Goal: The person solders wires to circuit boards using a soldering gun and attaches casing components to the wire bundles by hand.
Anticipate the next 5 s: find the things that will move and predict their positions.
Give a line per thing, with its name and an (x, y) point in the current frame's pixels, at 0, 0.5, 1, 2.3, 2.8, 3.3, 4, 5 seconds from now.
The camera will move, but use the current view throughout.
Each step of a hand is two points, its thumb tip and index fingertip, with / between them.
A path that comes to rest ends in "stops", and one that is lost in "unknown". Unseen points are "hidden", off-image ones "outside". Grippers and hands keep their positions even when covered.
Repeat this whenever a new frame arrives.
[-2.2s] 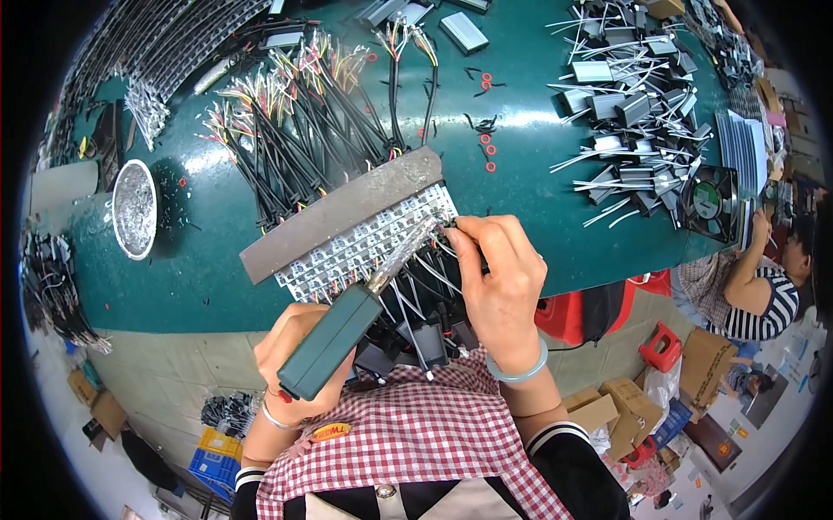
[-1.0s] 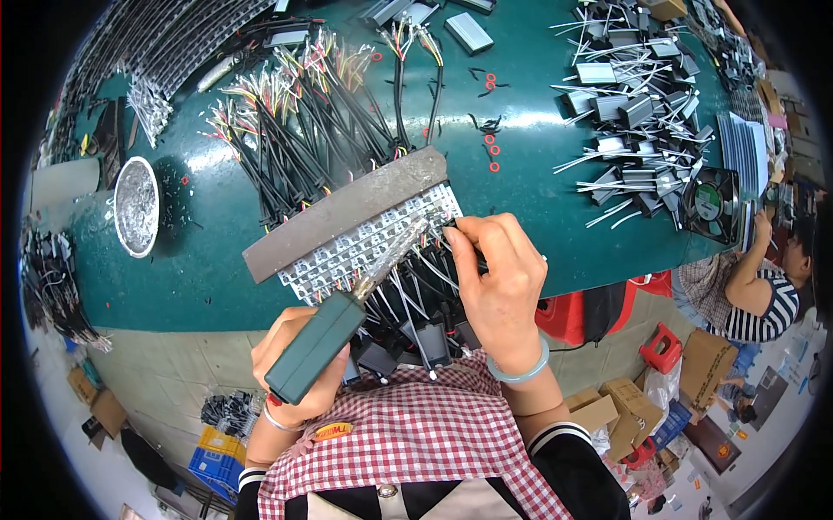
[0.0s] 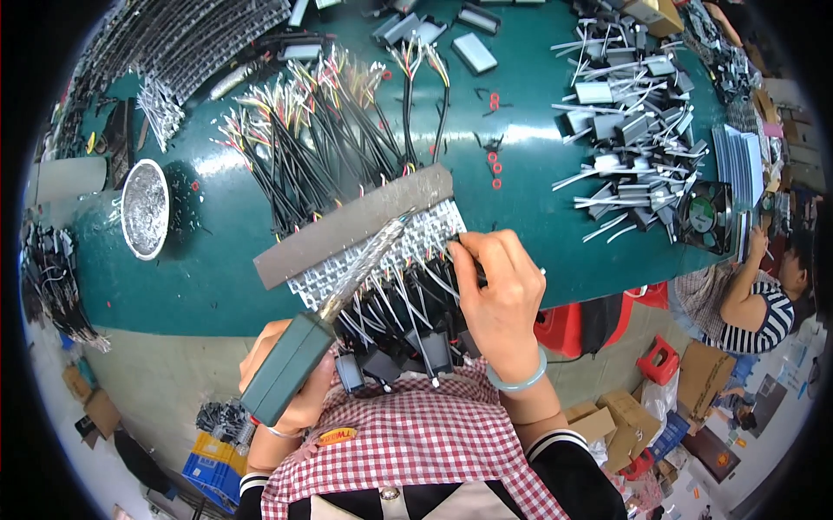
green soldering gun: (299, 354) (250, 324) (248, 331) (308, 267) (318, 269) (323, 261) (320, 263) (330, 252)
short black cable with colored leads: hidden hidden hidden (421, 306) (401, 330) (405, 328) (394, 335) (430, 312)
left hand: (323, 357)/(312, 341) (280, 333)/(263, 317) (273, 332)/(255, 316) (331, 319)/(303, 272) (361, 320)/(350, 293) (366, 319)/(349, 269) (364, 321)/(349, 275) (373, 304)/(348, 255)
right hand: (459, 246)/(469, 242) (476, 86)/(477, 79) (353, 39)/(346, 24) (396, 303)/(377, 256) (383, 331)/(383, 307) (383, 332)/(381, 304) (388, 335)/(380, 314) (411, 295)/(412, 276)

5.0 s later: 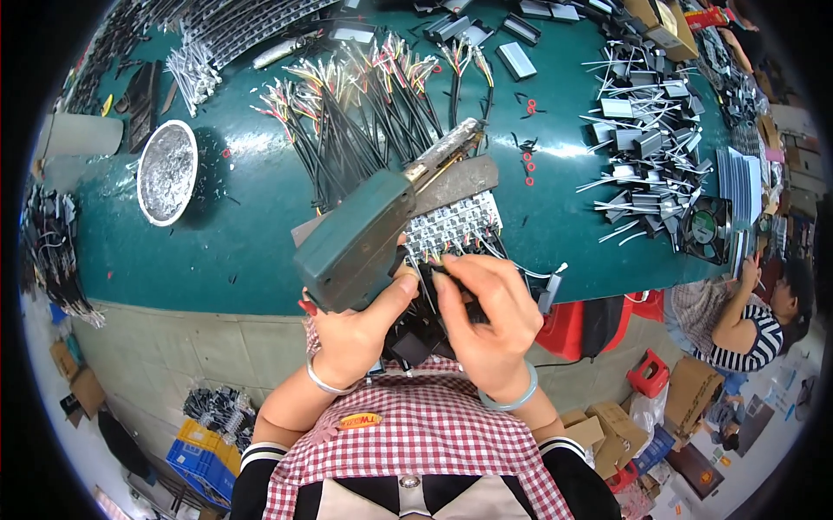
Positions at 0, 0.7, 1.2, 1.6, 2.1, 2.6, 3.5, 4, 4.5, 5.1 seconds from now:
green soldering gun: (367, 230) (338, 323) (355, 324) (358, 323) (343, 325) (342, 323) (338, 322) (356, 318) (362, 323) (345, 323)
short black cable with colored leads: (466, 294) (488, 261) (486, 260) (485, 260) (491, 258) (490, 259) (492, 259) (486, 259) (489, 259) (493, 259)
left hand: (407, 284)/(384, 234) (353, 337)/(349, 312) (366, 339)/(363, 312) (363, 336)/(359, 314) (356, 336)/(356, 314) (354, 335)/(355, 313) (354, 335)/(348, 311) (362, 334)/(362, 319) (363, 337)/(359, 317) (355, 341)/(352, 319)
right hand: (445, 278)/(453, 257) (475, 244)/(485, 231) stops

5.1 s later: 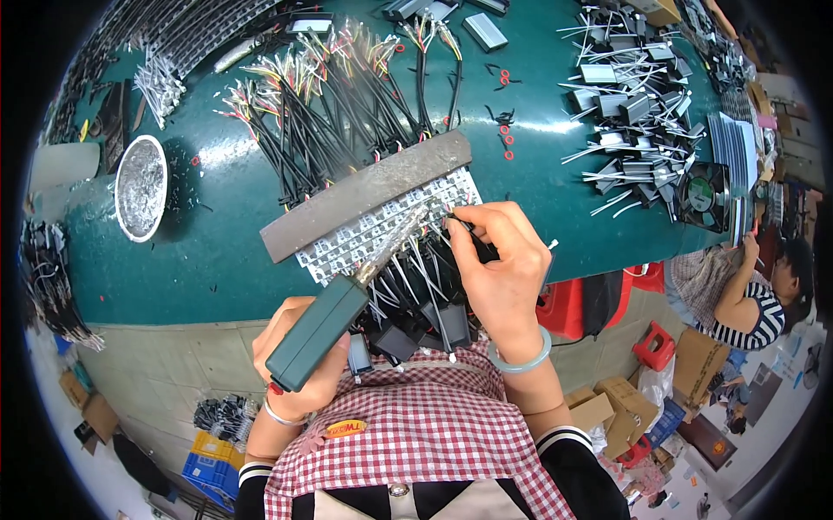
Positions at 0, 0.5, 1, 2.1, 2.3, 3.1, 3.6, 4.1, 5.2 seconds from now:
green soldering gun: (328, 321) (338, 322) (302, 338) (238, 310) (235, 309) (253, 227) (308, 264) (318, 243) (299, 292)
short black cable with colored leads: hidden hidden hidden (305, 16) (299, 22) (362, 294) (393, 321) (392, 325) (461, 256)
left hand: (340, 339)/(334, 317) (341, 337)/(339, 319) (325, 342)/(318, 325) (275, 314)/(242, 290) (269, 313)/(239, 291) (308, 279)/(278, 221) (355, 321)/(325, 265) (353, 312)/(339, 248) (336, 319)/(330, 308)
right hand: (456, 226)/(462, 216) (453, 227)/(458, 216) (455, 224)/(459, 215) (333, 10)/(330, 5) (323, 22)/(328, 11) (422, 322)/(416, 303) (381, 327)/(372, 297) (381, 325)/(367, 301) (444, 243)/(453, 229)

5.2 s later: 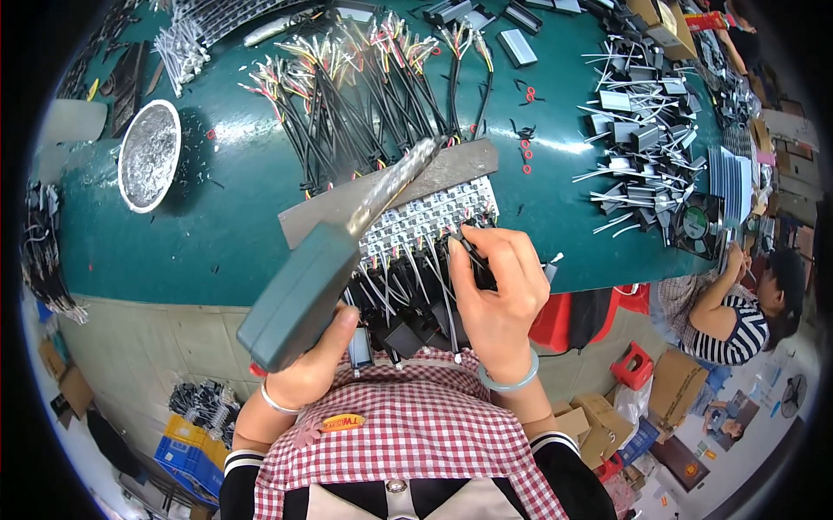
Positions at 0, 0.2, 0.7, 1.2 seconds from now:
green soldering gun: (310, 281) (316, 314) (334, 328) (339, 326)
left hand: (346, 312)/(341, 300) (338, 325)/(329, 302) (343, 336)/(338, 312) (346, 335)/(339, 315)

